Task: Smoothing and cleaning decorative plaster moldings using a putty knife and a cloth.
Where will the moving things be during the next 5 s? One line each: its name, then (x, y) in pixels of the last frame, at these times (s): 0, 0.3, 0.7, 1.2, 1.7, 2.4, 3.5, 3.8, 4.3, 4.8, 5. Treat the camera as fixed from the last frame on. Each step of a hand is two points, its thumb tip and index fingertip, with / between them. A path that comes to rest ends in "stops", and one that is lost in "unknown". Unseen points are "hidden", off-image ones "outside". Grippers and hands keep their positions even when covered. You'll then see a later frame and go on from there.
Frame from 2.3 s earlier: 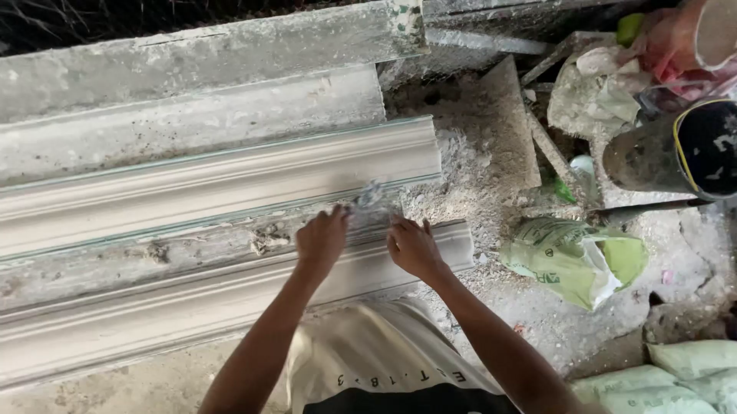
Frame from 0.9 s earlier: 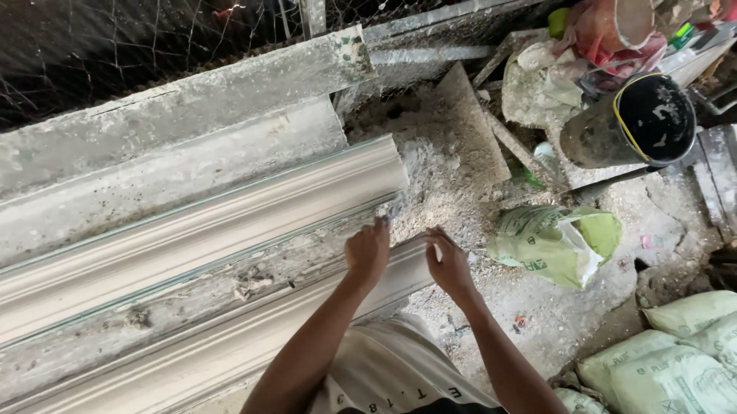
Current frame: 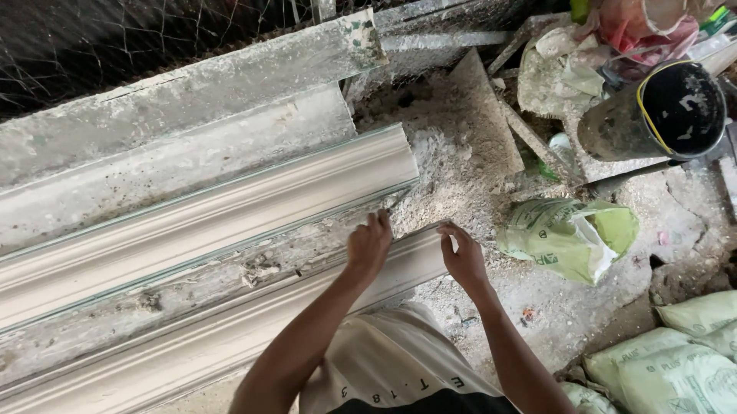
plaster-stained putty knife: (386, 208) (394, 206) (398, 204) (373, 215) (385, 212) (412, 227) (257, 372) outside outside outside outside
left hand: (376, 231)/(378, 209) (383, 230)/(382, 209) (375, 220)/(385, 204) (353, 225)/(354, 222) (375, 220)/(357, 204) (400, 246)/(400, 234) (264, 401)/(258, 390) outside outside outside outside
right hand: (445, 237)/(439, 230) (455, 248)/(451, 242) (446, 245)/(442, 237) (447, 248)/(443, 240) (447, 245)/(443, 237) (438, 246)/(434, 236) (340, 295)/(334, 287) (262, 374)/(258, 365) outside outside outside

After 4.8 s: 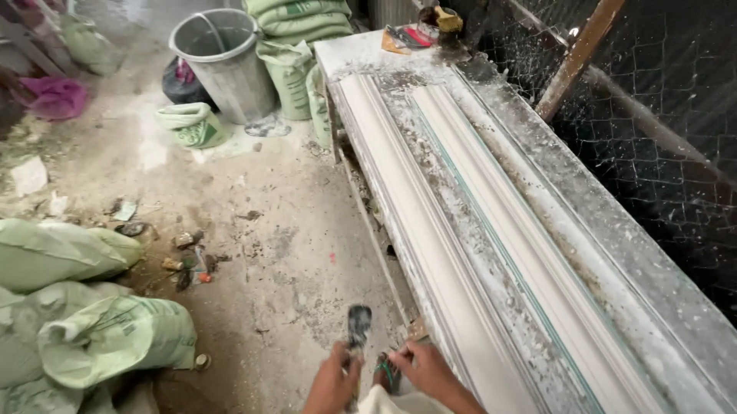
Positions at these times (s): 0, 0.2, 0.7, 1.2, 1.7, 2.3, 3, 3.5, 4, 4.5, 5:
plaster-stained putty knife: (357, 334) (338, 255) (396, 168) (387, 111) (391, 44) (398, 52) (396, 52) (397, 51) (394, 39) (397, 39) (407, 45)
left hand: (360, 360)/(350, 348) (342, 265)/(336, 265) (393, 168)/(389, 170) (382, 116)/(384, 119) (380, 48)/(383, 48) (385, 56)/(386, 58) (383, 53)/(382, 57) (390, 52)/(385, 58) (379, 41)/(380, 46) (385, 38)/(387, 43) (394, 46)/(392, 51)
right hand: (393, 357)/(400, 360) (391, 270)/(388, 269) (381, 194)/(404, 180) (376, 148)/(394, 139) (415, 105)/(421, 110) (414, 72)/(425, 68) (410, 66)/(423, 61) (414, 62)/(409, 58) (409, 71)/(413, 67) (415, 65)/(420, 68) (417, 56)/(420, 58)

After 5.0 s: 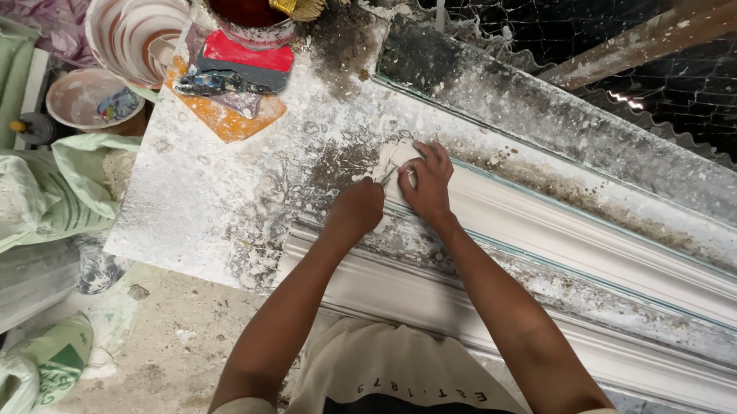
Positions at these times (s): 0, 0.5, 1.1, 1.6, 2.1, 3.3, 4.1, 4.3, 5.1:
plaster-stained putty knife: (383, 179) (385, 173) (395, 162) (390, 146) (396, 156) (408, 145) (399, 148) (403, 146) (371, 182)
left hand: (374, 202)/(371, 203) (372, 193)/(372, 193) (384, 176)/(380, 182) (385, 155)/(371, 159) (389, 169)/(385, 172) (415, 175)/(413, 170) (389, 175)/(387, 167) (408, 168)/(394, 170) (367, 203)/(362, 197)
right hand: (402, 173)/(407, 170) (410, 166)/(413, 168) (412, 166)/(415, 170) (413, 168)/(415, 171) (413, 168)/(415, 170) (409, 170)/(413, 164) (413, 165)/(417, 168) stops

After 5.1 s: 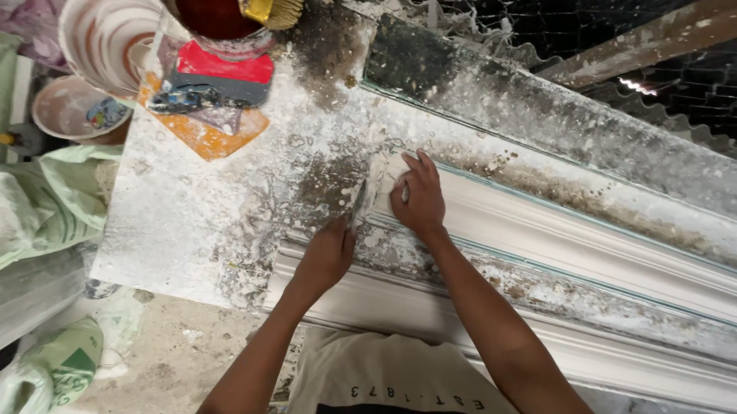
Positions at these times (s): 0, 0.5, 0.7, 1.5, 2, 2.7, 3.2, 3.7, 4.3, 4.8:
plaster-stained putty knife: (357, 207) (387, 150) (378, 147) (350, 229) (348, 217) (363, 185) (361, 159) (348, 38) (348, 30) (356, 0)
left hand: (354, 230)/(349, 223) (385, 172)/(383, 171) (374, 172)/(369, 158) (337, 262)/(344, 237) (328, 248)/(340, 222) (357, 214)/(361, 190) (354, 188)/(360, 167) (350, 47)/(342, 44) (338, 39)/(348, 36) (350, 35)/(348, 21)

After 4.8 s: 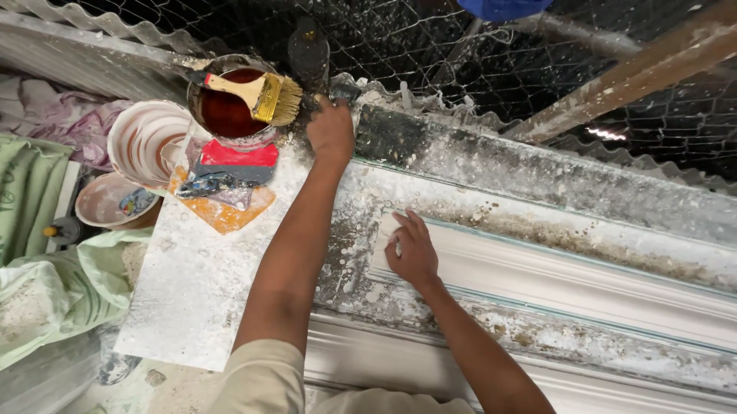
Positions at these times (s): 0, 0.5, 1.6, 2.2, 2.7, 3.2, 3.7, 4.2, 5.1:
plaster-stained putty knife: (341, 94) (333, 168) (437, 318) (481, 263) (488, 262) (450, 251) (411, 233) (442, 244) (561, 279)
left hand: (338, 120)/(336, 110) (324, 196)/(318, 181) (448, 361)/(438, 339) (471, 279)/(461, 249) (462, 270)/(463, 249) (428, 254)/(428, 242) (414, 256)/(397, 233) (422, 258)/(429, 240) (544, 277)/(542, 273)
right hand: (394, 242)/(397, 242) (396, 247)/(395, 244) (460, 354)/(457, 324) (498, 283)/(492, 258) (507, 279)/(498, 255) (471, 267)/(463, 251) (429, 259)/(433, 227) (538, 331)/(552, 310) (595, 337)/(622, 326)

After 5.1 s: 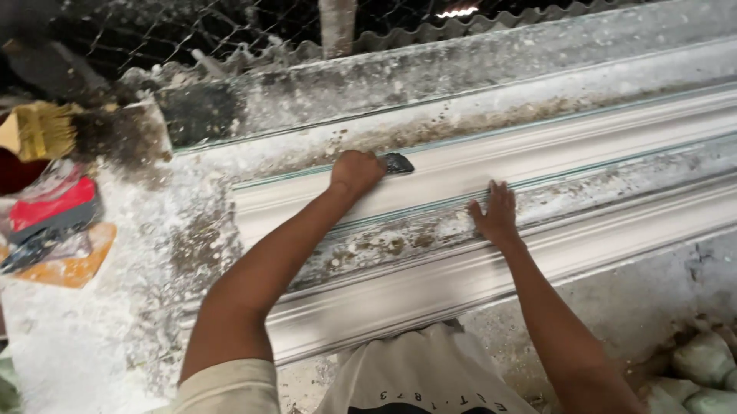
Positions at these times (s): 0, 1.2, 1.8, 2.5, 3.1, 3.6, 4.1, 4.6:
plaster-stained putty knife: (390, 164) (675, 114) (725, 98) outside outside outside (728, 226) (646, 390)
left hand: (372, 170)/(373, 168) (661, 113)/(660, 112) (707, 97)/(703, 94) outside outside outside outside/(724, 234) (670, 391)/(646, 389)
right hand: (470, 203)/(495, 181) (728, 215)/(727, 204) outside outside outside outside outside (676, 282)/(661, 276)

